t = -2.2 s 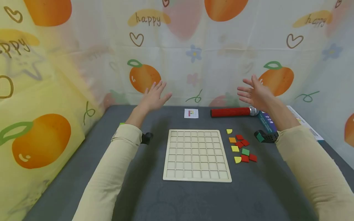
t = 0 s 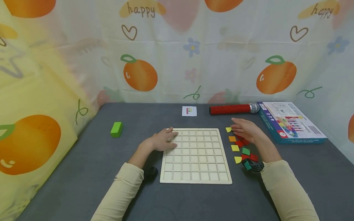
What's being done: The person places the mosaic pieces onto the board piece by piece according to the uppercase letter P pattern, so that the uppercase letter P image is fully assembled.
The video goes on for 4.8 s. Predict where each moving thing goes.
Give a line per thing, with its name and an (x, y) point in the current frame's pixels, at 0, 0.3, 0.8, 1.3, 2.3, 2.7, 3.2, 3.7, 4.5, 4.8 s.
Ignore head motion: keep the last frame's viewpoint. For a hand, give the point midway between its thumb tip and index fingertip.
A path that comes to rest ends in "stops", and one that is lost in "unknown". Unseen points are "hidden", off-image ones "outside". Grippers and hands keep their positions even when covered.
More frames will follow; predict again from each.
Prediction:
yellow quarter-circle tile: (228, 130) (228, 130) (227, 129) (226, 129) (226, 128) (224, 126) (221, 126) (215, 126) (205, 130) (202, 133)
right hand: (229, 119) (229, 119) (226, 120) (222, 124) (220, 126) (219, 125) (216, 125) (211, 126) (201, 130) (198, 132)

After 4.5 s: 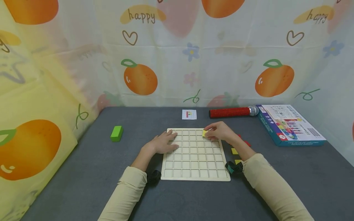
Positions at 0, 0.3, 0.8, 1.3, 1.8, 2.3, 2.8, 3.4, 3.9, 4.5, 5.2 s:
right hand: (201, 132) (198, 135) (197, 135) (196, 135) (197, 131) (212, 126) (214, 125) (214, 124) (218, 123) (221, 131) (225, 137)

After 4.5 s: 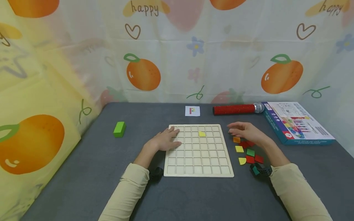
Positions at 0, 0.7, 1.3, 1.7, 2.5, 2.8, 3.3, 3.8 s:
orange square tile: (236, 139) (236, 138) (237, 136) (236, 134) (231, 131) (228, 133) (218, 133) (210, 132)
right hand: (225, 128) (229, 135) (229, 132) (230, 134) (228, 131) (225, 131) (216, 132) (208, 130)

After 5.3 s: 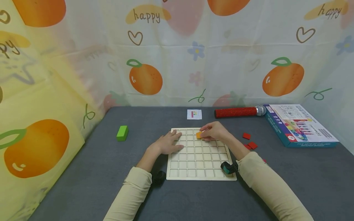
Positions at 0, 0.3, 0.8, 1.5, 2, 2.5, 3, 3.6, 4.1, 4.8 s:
right hand: (197, 133) (195, 133) (195, 134) (194, 134) (195, 132) (197, 131) (212, 127) (229, 121) (239, 119) (240, 127)

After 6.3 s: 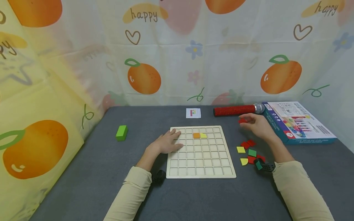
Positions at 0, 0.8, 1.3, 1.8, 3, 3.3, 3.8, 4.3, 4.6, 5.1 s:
red square tile: (243, 121) (231, 121) (222, 126) (213, 126) (198, 131) (195, 132) (191, 133) (190, 135) stops
right hand: (236, 121) (225, 121) (216, 126) (209, 126) (195, 131) (192, 131) (188, 132) (186, 133) stops

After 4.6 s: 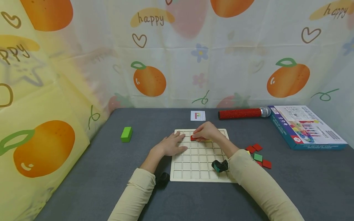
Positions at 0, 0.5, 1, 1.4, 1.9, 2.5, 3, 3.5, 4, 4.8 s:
right hand: (189, 136) (189, 134) (190, 132) (191, 130) (206, 127) (228, 125) (241, 129) (242, 132) (244, 133) (247, 139)

